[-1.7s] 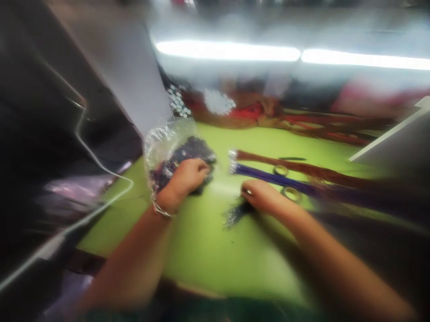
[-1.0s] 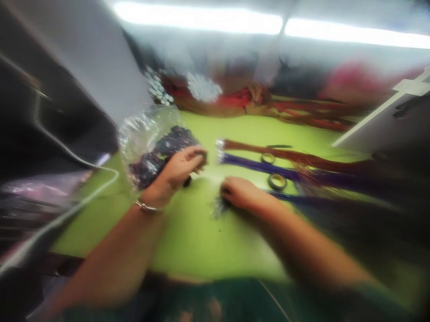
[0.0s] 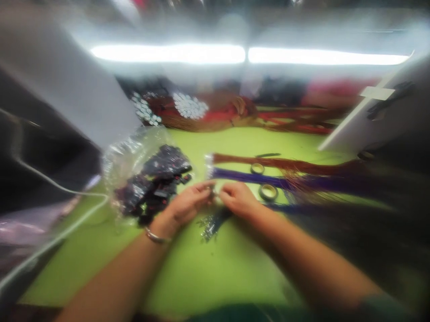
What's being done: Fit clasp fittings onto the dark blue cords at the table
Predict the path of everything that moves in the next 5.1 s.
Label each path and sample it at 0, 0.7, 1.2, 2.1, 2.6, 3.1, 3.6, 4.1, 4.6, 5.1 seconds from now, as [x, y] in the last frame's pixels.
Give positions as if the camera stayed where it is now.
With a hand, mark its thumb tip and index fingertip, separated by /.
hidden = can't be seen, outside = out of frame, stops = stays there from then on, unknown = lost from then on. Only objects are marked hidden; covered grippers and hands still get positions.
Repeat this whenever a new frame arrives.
left hand: [212, 192]/[216, 183] [216, 197]/[219, 187] [216, 196]/[218, 186] [218, 196]/[220, 187] [218, 196]/[220, 187] [218, 195]/[220, 187] [218, 195]/[209, 173] [218, 194]/[219, 182] [218, 193]/[220, 184] [220, 196]/[220, 186]
right hand: [223, 193]/[225, 201] [223, 197]/[226, 204] [224, 195]/[225, 201] [223, 197]/[226, 201] [224, 196]/[224, 201] [226, 173]/[226, 173] [227, 178]/[227, 181] [226, 183]/[226, 188] [228, 192]/[232, 200] [228, 194]/[233, 200]

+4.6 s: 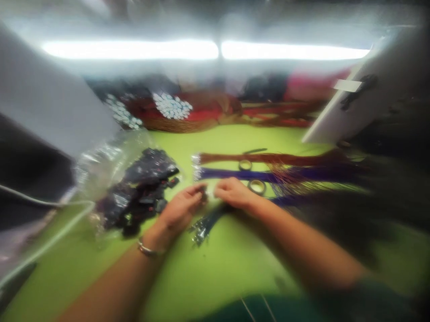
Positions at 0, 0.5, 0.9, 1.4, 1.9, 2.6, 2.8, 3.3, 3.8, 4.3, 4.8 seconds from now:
right hand: [217, 192]/[222, 199] [216, 193]/[222, 199] [214, 189]/[218, 194] [215, 190]/[220, 196] [215, 190]/[220, 196] [219, 170]/[221, 173] [222, 158]/[223, 157] [224, 152]/[227, 152] [209, 170]/[208, 175] [224, 188]/[222, 194] [222, 191]/[221, 195]

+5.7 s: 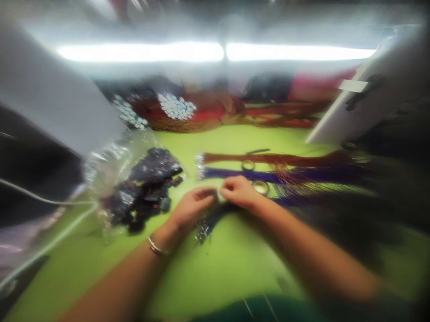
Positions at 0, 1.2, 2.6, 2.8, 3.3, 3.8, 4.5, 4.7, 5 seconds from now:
small black clasp fitting: hidden hidden hidden [174, 194] [198, 190] [201, 188] [208, 195] [210, 196] [204, 190]
left hand: [216, 198]/[218, 189] [206, 185]/[212, 186] [175, 203]/[168, 199] [179, 201]/[178, 199] [199, 191]/[201, 186] [200, 191]/[204, 181] [208, 195]/[207, 189] [208, 194]/[207, 189] [207, 191]/[206, 186]
right hand: [224, 191]/[224, 196] [353, 203]/[348, 203] [208, 196]/[206, 200] [210, 193]/[207, 198] [216, 190]/[217, 195] [215, 191]/[216, 196] [213, 194]/[215, 199] [213, 195]/[215, 200] [216, 172]/[215, 172]

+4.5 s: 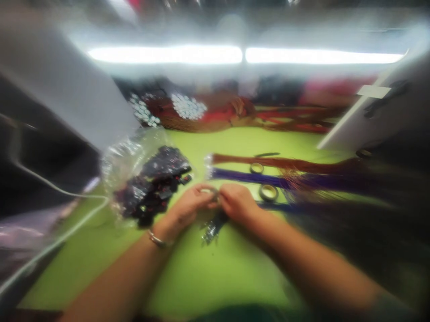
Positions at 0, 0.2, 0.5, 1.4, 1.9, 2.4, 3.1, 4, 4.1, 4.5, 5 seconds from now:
small black clasp fitting: [216, 196] [218, 197] [213, 190] [213, 191] [214, 191] [212, 189] [212, 186] stops
right hand: [221, 195]/[223, 200] [221, 195]/[223, 201] [225, 173]/[223, 173] [220, 167]/[221, 169] [221, 172]/[222, 172] [226, 169]/[225, 171] [227, 189]/[228, 196] [226, 189]/[230, 195] [227, 189]/[230, 194] [227, 190]/[230, 195] [225, 186]/[226, 191]

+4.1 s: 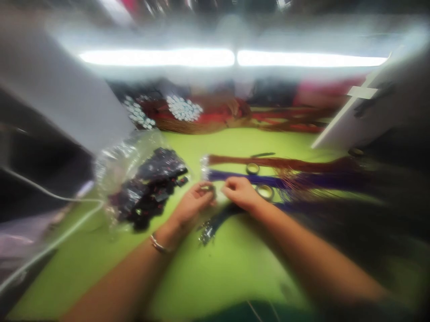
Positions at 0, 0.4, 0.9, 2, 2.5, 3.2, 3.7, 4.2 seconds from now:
right hand: [223, 190]/[226, 195] [224, 190]/[226, 196] [221, 187]/[222, 192] [236, 154]/[236, 155] [204, 180]/[205, 181] [221, 184]/[221, 191] [221, 185]/[222, 193] [218, 188]/[223, 195]

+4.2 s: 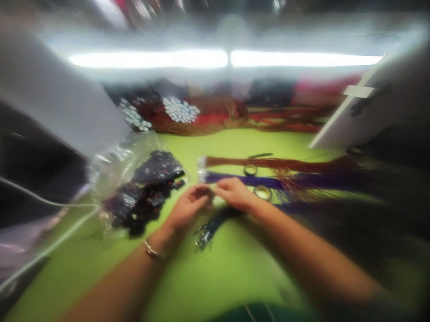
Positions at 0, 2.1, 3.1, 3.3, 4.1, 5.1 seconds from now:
small black clasp fitting: hidden hidden [180, 182] [192, 186] [210, 199] [208, 193]
left hand: [210, 197]/[209, 188] [187, 186]/[194, 183] [188, 185]/[187, 176] [197, 190]/[196, 178] [212, 206]/[213, 198] [209, 201]/[212, 186]
right hand: [215, 191]/[220, 198] [349, 187]/[331, 187] [215, 197]/[214, 200] [215, 194]/[216, 200] [215, 193]/[215, 200] [214, 196]/[221, 205]

